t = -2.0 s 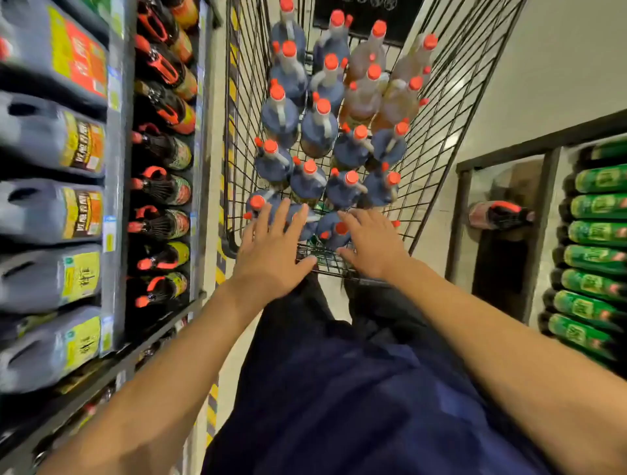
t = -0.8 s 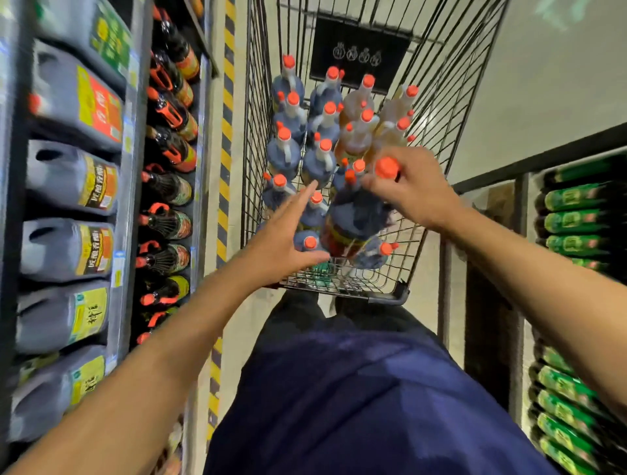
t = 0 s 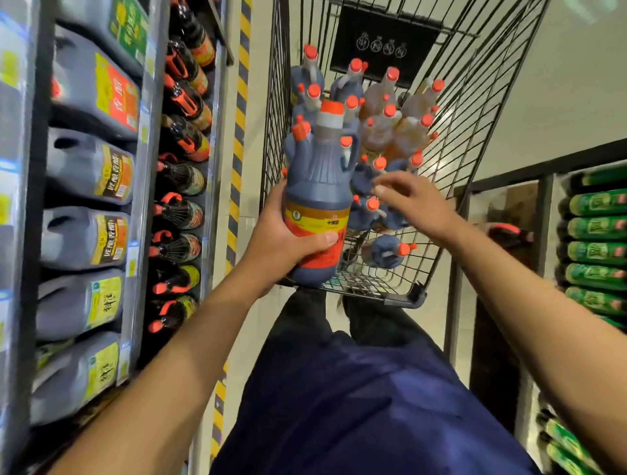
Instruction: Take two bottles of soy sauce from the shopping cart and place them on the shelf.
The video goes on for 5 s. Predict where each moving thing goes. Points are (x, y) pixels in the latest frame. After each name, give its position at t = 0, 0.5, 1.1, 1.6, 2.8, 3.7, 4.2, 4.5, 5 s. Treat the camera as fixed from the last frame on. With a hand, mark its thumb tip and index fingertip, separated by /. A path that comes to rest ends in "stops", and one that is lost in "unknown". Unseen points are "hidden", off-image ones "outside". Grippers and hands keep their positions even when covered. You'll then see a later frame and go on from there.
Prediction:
dark soy sauce bottle with red cap: (317, 201) (326, 207) (315, 208) (290, 151) outside hidden hidden hidden hidden
dark soy sauce bottle with red cap: (386, 252) (381, 250) (368, 243) (408, 117) outside hidden hidden hidden hidden
left hand: (338, 238)/(308, 189) (345, 234)/(313, 197) (329, 237)/(308, 201) (322, 196)/(274, 119) unknown
right hand: (374, 190)/(371, 189) (396, 252)/(390, 242) (385, 241)/(387, 229) (408, 122)/(385, 116) unknown

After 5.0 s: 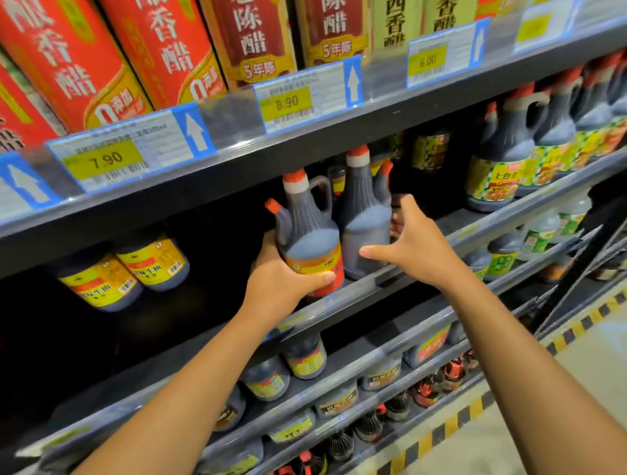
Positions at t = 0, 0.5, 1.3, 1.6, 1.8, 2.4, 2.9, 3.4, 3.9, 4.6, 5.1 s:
dark soy sauce bottle with red cap: (310, 240) (385, 206) (430, 186) stops
dark soy sauce bottle with red cap: (364, 217) (433, 190) (473, 172) stops
left hand: (329, 275)/(294, 232) (402, 246)/(368, 212) (436, 228)/(424, 207) (413, 239)/(381, 208) (393, 269)/(375, 218) outside outside outside outside outside outside
right hand: (358, 252)/(382, 213) (420, 219)/(449, 182) (451, 200)/(489, 173) (452, 218)/(493, 192) (439, 262)/(480, 225) outside outside outside outside outside outside

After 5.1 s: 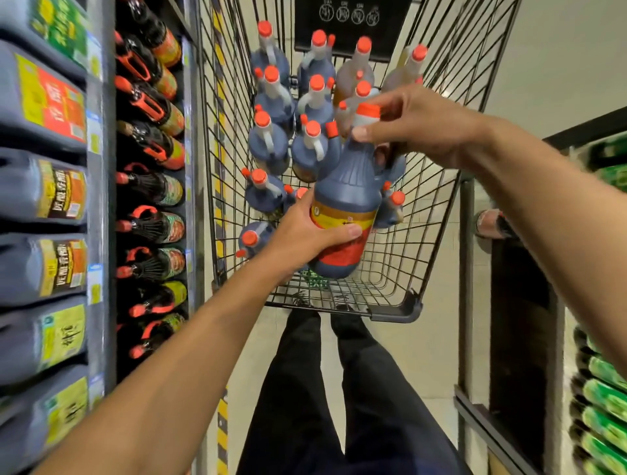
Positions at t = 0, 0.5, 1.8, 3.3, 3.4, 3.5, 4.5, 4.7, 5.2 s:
dark soy sauce bottle with red cap: (345, 201) (305, 204) (274, 213) hidden hidden hidden hidden hidden hidden
dark soy sauce bottle with red cap: (388, 209) (388, 209) (368, 198) hidden hidden hidden hidden hidden hidden
left hand: (360, 234)/(342, 197) (320, 228)/(299, 203) (291, 239)/(266, 219) unknown
right hand: (355, 135)/(350, 139) (382, 222)/(383, 223) (347, 208)/(379, 188) unknown

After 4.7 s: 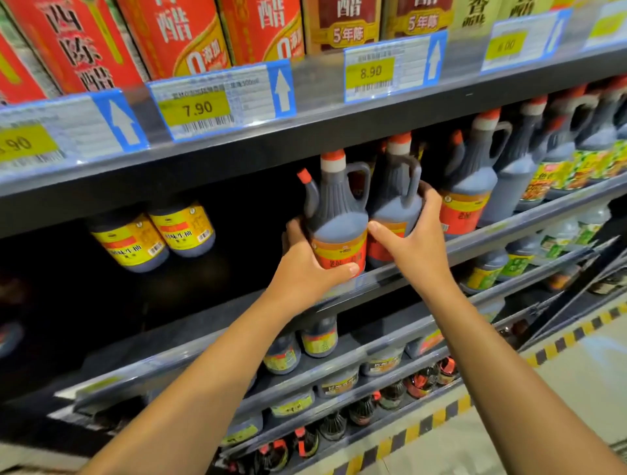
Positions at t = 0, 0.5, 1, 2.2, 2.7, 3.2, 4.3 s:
dark soy sauce bottle with red cap: (338, 223) (353, 215) (369, 210) hidden hidden hidden hidden
dark soy sauce bottle with red cap: (395, 206) (408, 200) (424, 196) hidden hidden hidden hidden
left hand: (353, 266)/(303, 216) (365, 256)/(331, 224) (378, 257)/(347, 223) outside outside outside outside
right hand: (370, 221)/(414, 183) (392, 217)/(438, 192) (410, 219)/(444, 200) outside outside outside outside

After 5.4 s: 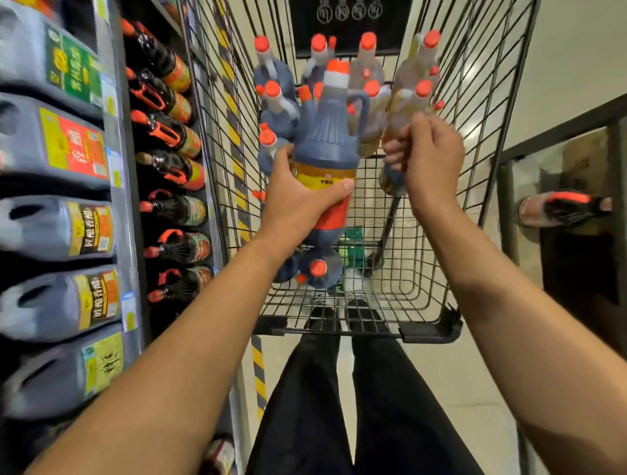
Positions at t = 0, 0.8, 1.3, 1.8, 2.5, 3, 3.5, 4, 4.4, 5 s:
dark soy sauce bottle with red cap: (325, 162) (301, 162) (297, 160) (293, 183) outside hidden hidden hidden hidden hidden
dark soy sauce bottle with red cap: (394, 179) (403, 159) (395, 163) (395, 189) outside hidden hidden hidden hidden hidden
left hand: (350, 183)/(307, 149) (324, 182)/(284, 156) (320, 187)/(279, 157) (328, 212)/(271, 177) outside unknown
right hand: (415, 120)/(399, 139) (377, 169)/(417, 143) (373, 177)/(410, 150) (374, 209)/(400, 176) outside unknown

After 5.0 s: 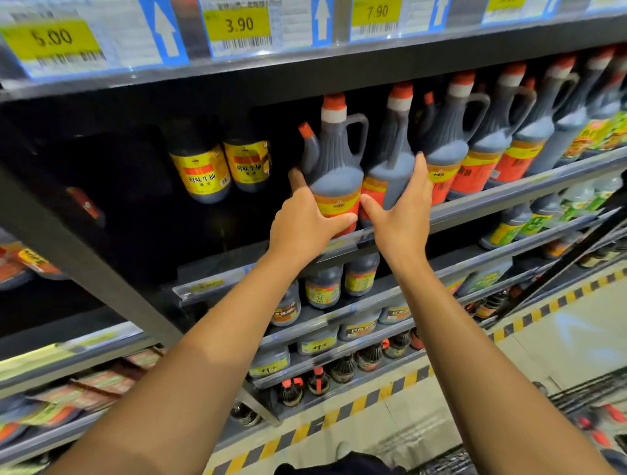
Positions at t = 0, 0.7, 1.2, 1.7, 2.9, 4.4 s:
dark soy sauce bottle with red cap: (334, 171) (341, 205) (341, 205) hidden hidden hidden
dark soy sauce bottle with red cap: (389, 162) (387, 190) (387, 190) hidden hidden hidden
left hand: (354, 213)/(289, 166) (373, 329)/(376, 285) outside/(537, 417) outside outside outside/(523, 472)
right hand: (365, 191)/(424, 154) (414, 341)/(454, 313) outside outside outside outside

